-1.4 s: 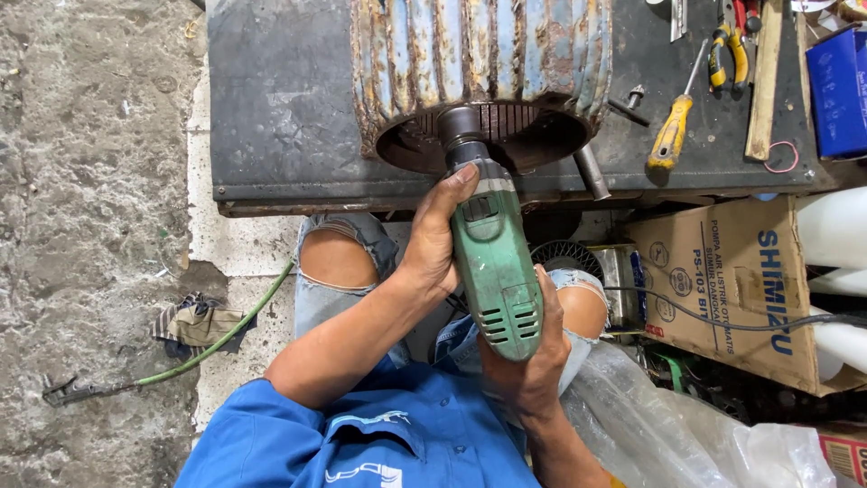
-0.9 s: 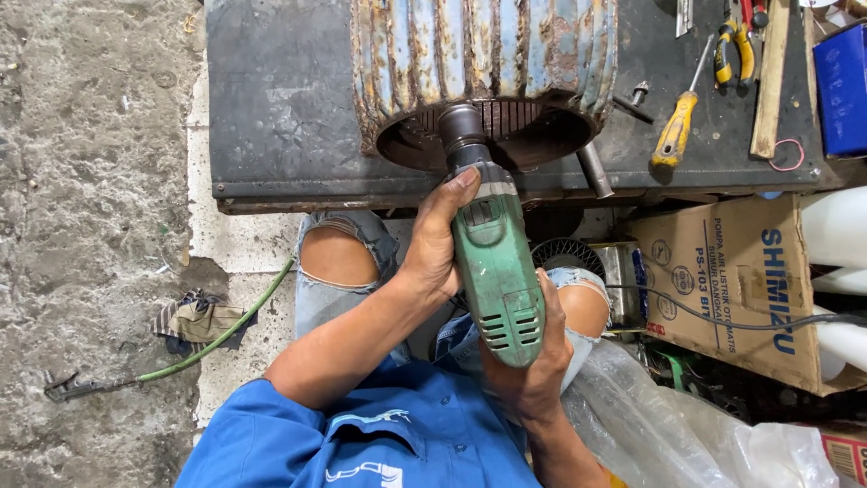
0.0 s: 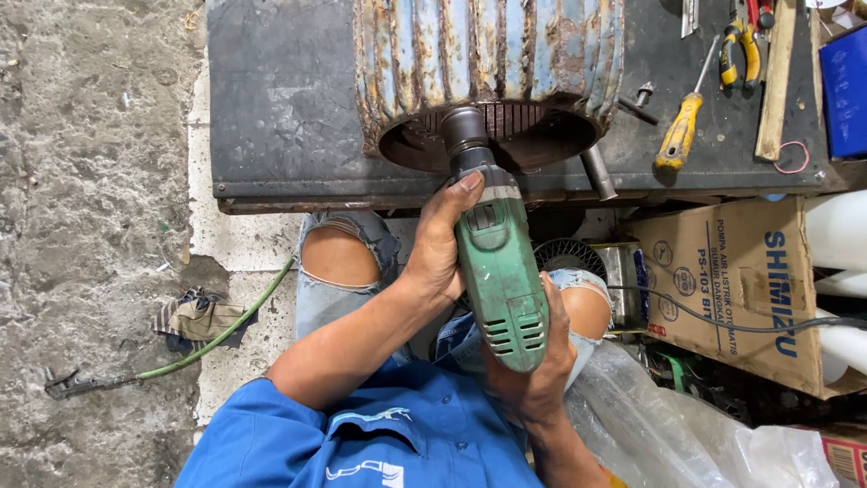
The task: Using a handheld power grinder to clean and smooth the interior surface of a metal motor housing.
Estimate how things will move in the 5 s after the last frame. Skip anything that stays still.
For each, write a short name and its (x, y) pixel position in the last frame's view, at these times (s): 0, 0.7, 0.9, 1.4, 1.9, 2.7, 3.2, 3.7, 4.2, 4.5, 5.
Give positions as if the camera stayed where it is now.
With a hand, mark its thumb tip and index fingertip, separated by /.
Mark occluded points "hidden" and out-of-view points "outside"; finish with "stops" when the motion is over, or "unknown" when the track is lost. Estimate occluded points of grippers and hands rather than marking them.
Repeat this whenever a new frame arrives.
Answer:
green power drill: (497, 252) (495, 230) (494, 224) (494, 219) (493, 215) (494, 215) (495, 215) (495, 219) (499, 239) (501, 257) (500, 261)
left hand: (476, 180)/(490, 180) (474, 156)/(492, 161) (472, 151)/(494, 156) (469, 144)/(497, 156) (479, 137)/(490, 153) (473, 132)/(484, 148) (477, 133)/(489, 150) (479, 140)/(491, 155) (478, 168)/(491, 166) (479, 189)/(494, 187) (480, 193)/(495, 191)
right hand: (486, 332)/(553, 282) (488, 314)/(551, 258) (486, 306)/(552, 254) (485, 304)/(551, 249) (485, 296)/(547, 242) (491, 294)/(551, 236) (489, 294)/(550, 236) (491, 296)/(551, 239) (493, 318)/(555, 267) (491, 339)/(558, 289) (491, 340)/(556, 292)

